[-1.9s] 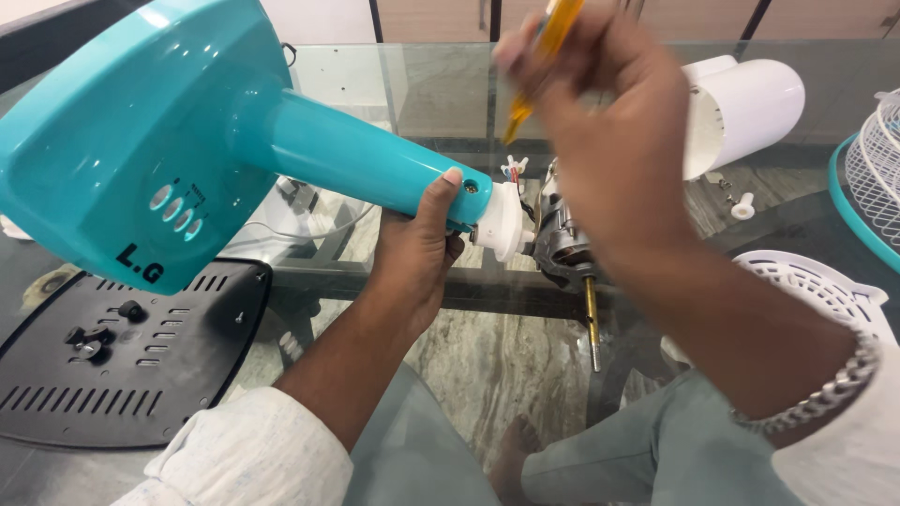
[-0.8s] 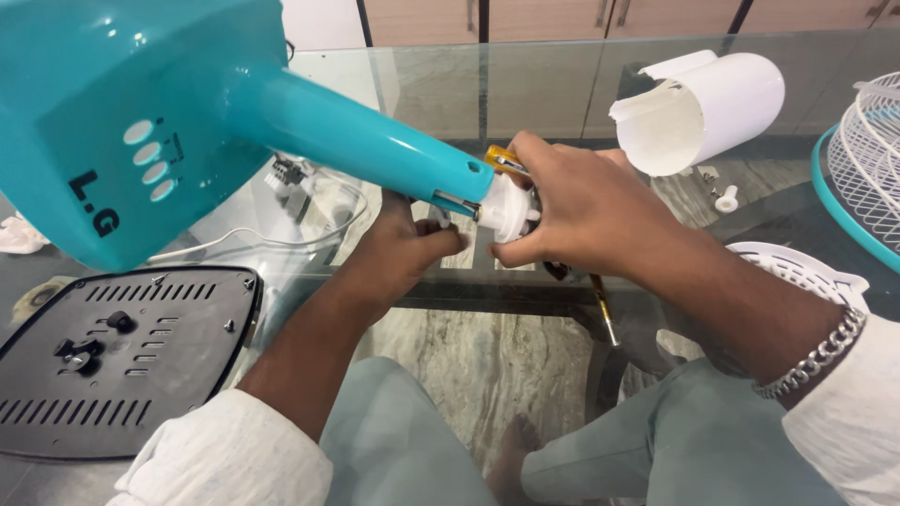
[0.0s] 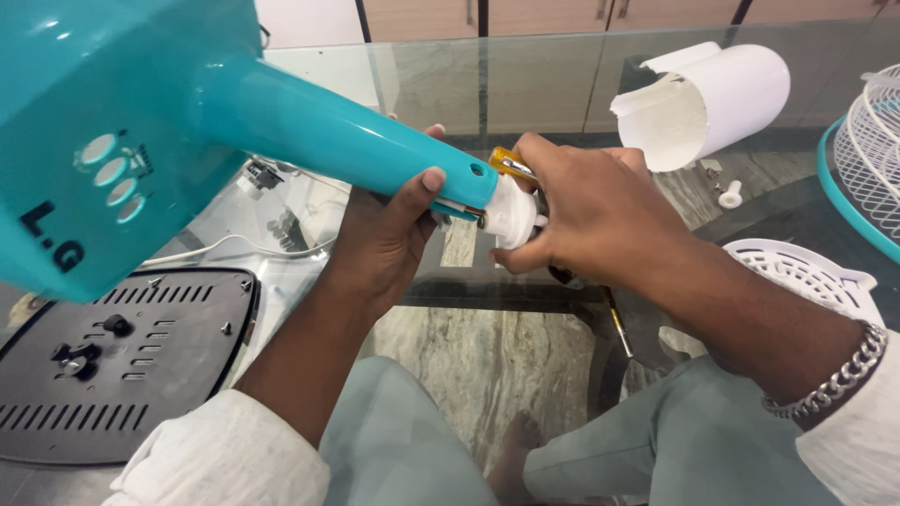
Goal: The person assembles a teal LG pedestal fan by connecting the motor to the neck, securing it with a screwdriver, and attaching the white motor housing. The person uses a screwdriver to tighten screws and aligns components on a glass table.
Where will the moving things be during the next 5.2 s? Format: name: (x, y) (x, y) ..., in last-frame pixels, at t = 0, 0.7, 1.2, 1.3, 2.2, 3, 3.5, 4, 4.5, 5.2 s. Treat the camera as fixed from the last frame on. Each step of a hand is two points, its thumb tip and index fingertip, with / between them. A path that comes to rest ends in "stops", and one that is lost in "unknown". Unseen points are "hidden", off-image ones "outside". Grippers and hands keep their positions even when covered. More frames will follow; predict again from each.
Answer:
teal fan base with neck: (204, 105) (201, 105) (199, 97) (198, 96) (190, 64) (171, 32) (198, 68) (182, 72) (177, 45) (165, 36)
fan motor with gearbox: (565, 267) (566, 262) (570, 262) (570, 262) (560, 237) (574, 196) (585, 187) (588, 184) (594, 176) (583, 211)
yellow screwdriver: (512, 164) (510, 163) (507, 155) (508, 155) (626, 204) (644, 162) (689, 157) (703, 157) (715, 143) (681, 170)
left hand: (435, 175)/(401, 121) (431, 160)/(432, 140) (439, 154)/(433, 142) (443, 151)/(433, 136) (391, 133)/(404, 105) (329, 78)/(347, 44) (290, 18)/(341, 58) (262, 41)/(328, 71) (263, 3)/(322, 47) (209, 27)/(274, 35)
right hand: (509, 264)/(533, 196) (499, 268)/(512, 178) (503, 263)/(516, 177) (503, 263)/(518, 179) (584, 147)/(600, 163) (600, 180)/(568, 153) (570, 244)/(638, 120) (568, 254)/(645, 133) (575, 261)/(661, 112) (547, 294)/(605, 136)

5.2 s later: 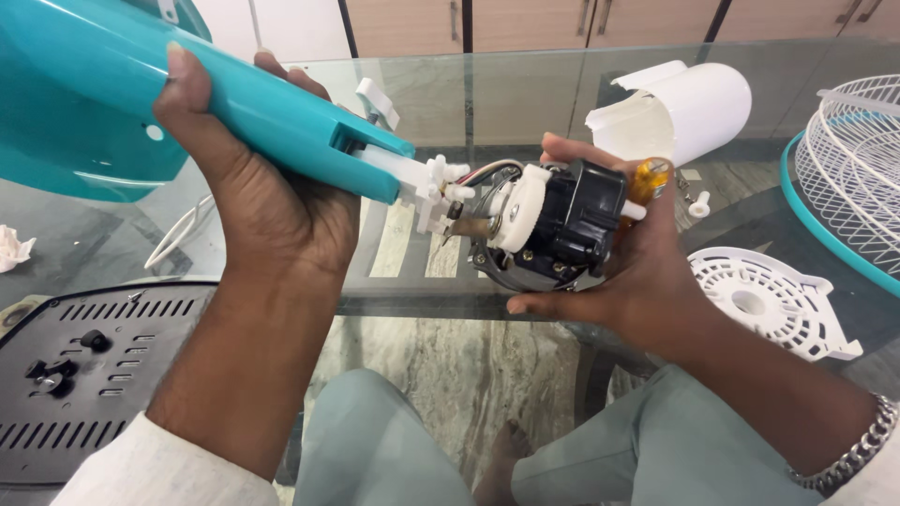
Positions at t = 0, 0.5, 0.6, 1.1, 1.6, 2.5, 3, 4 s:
teal fan base with neck: (127, 63) (134, 72) (134, 69) (133, 71) (136, 73) (143, 91) (154, 84) (158, 73)
fan motor with gearbox: (555, 225) (553, 227) (555, 229) (555, 236) (552, 234) (538, 245) (552, 231) (539, 237)
yellow screwdriver: (648, 183) (639, 184) (641, 185) (639, 187) (633, 185) (624, 215) (644, 190) (617, 201)
left hand: (169, 56)/(242, 59) (185, 67)/(253, 65) (187, 80)/(243, 54) (185, 78)/(245, 67) (190, 76)/(258, 68) (187, 95)/(282, 99) (227, 85)/(278, 90) (247, 101)/(294, 87)
right hand: (524, 307)/(574, 151) (522, 307)/(575, 167) (524, 308)/(578, 179) (522, 313)/(581, 192) (526, 315)/(579, 194) (515, 312)/(586, 209) (526, 306)/(592, 189) (513, 298)/(585, 206)

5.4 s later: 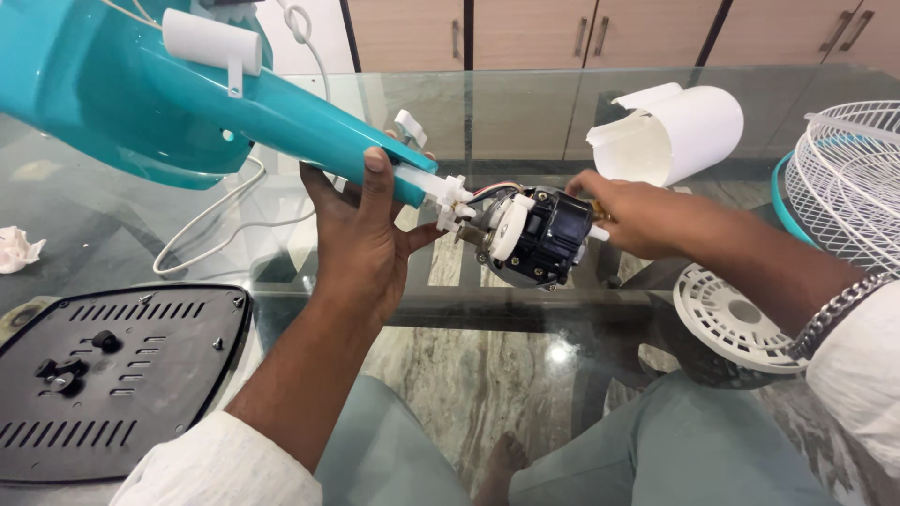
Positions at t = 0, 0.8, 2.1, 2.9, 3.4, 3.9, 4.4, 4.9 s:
teal fan base with neck: (176, 87) (161, 93) (181, 107) (206, 115) (216, 103) (221, 112) (216, 106) (220, 93)
fan motor with gearbox: (534, 236) (545, 242) (558, 241) (560, 243) (556, 256) (546, 254) stops
yellow screwdriver: (599, 211) (609, 244) stops
left hand: (377, 153)/(317, 141) (395, 165)/(319, 151) (395, 161)/(372, 158) (386, 165)/(377, 155) (397, 164)/(372, 157) (386, 160)/(396, 161) (389, 151)/(382, 150) (417, 158)/(389, 154)
right hand: (591, 229)/(569, 192) (409, 78)/(471, 158) (409, 142)/(434, 161) (424, 156)/(405, 143) (442, 160)/(418, 144) (442, 157)/(410, 144) (439, 147)/(406, 137) (424, 135)/(413, 123)

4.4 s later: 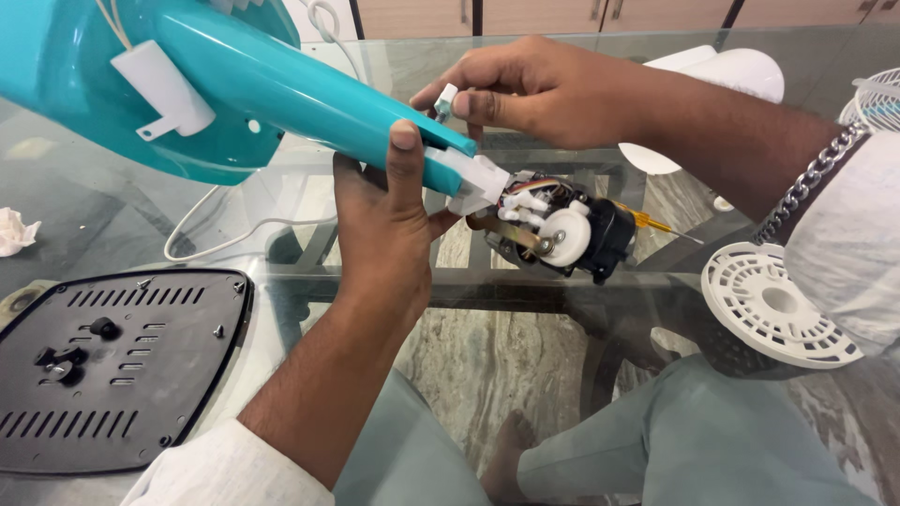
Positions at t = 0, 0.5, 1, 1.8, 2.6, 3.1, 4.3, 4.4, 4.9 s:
teal fan base with neck: (208, 63) (212, 48) (213, 51) (218, 36) (215, 36) (217, 36) (235, 18) (235, 19) (233, 25)
left hand: (403, 115)/(391, 118) (434, 123)/(399, 122) (421, 128)/(390, 121) (432, 131)/(393, 105) (432, 141)/(393, 111) (427, 144)/(386, 113) (450, 153)/(364, 77) (445, 152)/(360, 80) (441, 154)/(376, 94)
right hand: (456, 112)/(418, 102) (439, 99)/(426, 87) (478, 135)/(431, 102) (474, 97)/(443, 93) (476, 72)/(457, 79) (477, 120)/(428, 78) (491, 122)/(451, 79) (492, 118)/(449, 78) (451, 100)/(437, 69)

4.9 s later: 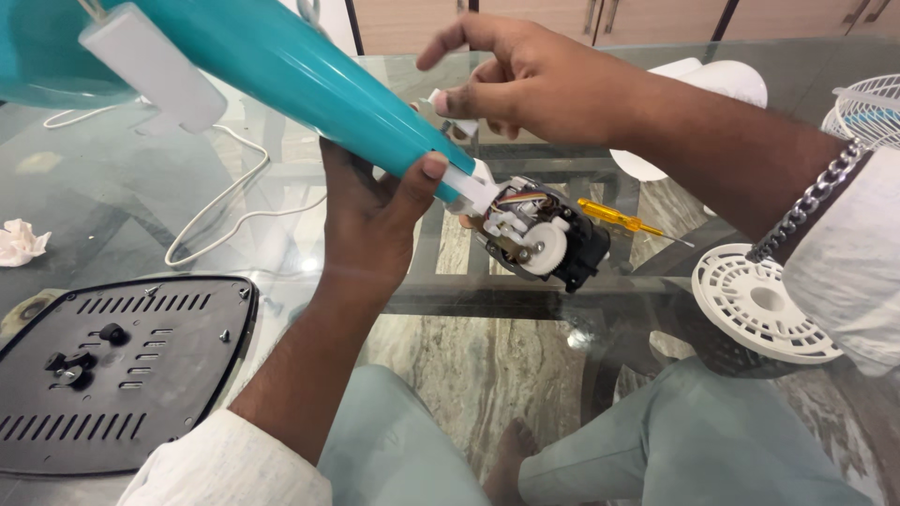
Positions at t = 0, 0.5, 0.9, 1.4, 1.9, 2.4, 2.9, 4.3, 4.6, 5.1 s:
teal fan base with neck: (232, 39) (231, 34) (229, 39) (231, 38) (230, 37) (231, 41) (229, 44) (237, 35) (228, 23) (181, 71)
fan motor with gearbox: (543, 236) (543, 233) (544, 239) (547, 234) (547, 235) (545, 233) (543, 234) (552, 233) (543, 238) (516, 254)
left hand: (435, 160)/(371, 103) (431, 159)/(371, 105) (441, 163)/(377, 106) (435, 162)/(378, 108) (439, 161)/(375, 104) (436, 164)/(367, 107) (434, 163)/(364, 107) (453, 164)/(368, 97) (432, 163)/(378, 90) (378, 142)/(352, 120)
right hand: (445, 107)/(431, 78) (455, 120)/(433, 114) (447, 103)/(442, 83) (474, 137)/(428, 104) (456, 118)/(439, 93) (481, 137)/(430, 97) (465, 140)/(432, 104) (460, 116)/(463, 120) (499, 70)/(494, 59) (533, 194)/(542, 254)

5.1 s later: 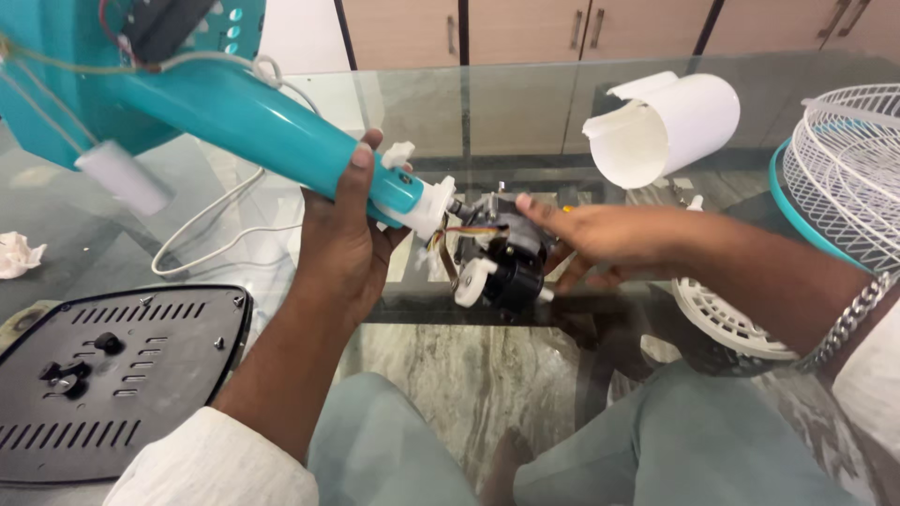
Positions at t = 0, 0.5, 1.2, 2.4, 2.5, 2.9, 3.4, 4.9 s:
teal fan base with neck: (176, 87) (189, 80) (203, 92) (171, 143) (178, 143) (190, 151) (185, 144) (200, 196)
fan motor with gearbox: (503, 260) (502, 259) (514, 260) (516, 287) (520, 291) (521, 295) (515, 283) (510, 288)
push-button switch block with wires: (172, 25) (163, 46) (153, 240) (148, 303) (150, 302) (157, 309) (163, 315) (28, 167)
left hand: (367, 153)/(342, 132) (357, 155)/(352, 133) (353, 159)/(349, 153) (369, 231)/(368, 213) (373, 246)/(368, 217) (302, 268)/(295, 283) (215, 356)/(119, 300) (11, 181)/(29, 228)
right hand: (518, 201)/(530, 259) (510, 209)/(509, 256) (496, 232)/(537, 225) (398, 280)/(425, 176) (400, 293)/(420, 206) (393, 273)/(415, 215) (391, 266)/(412, 213) (401, 287)/(401, 231)

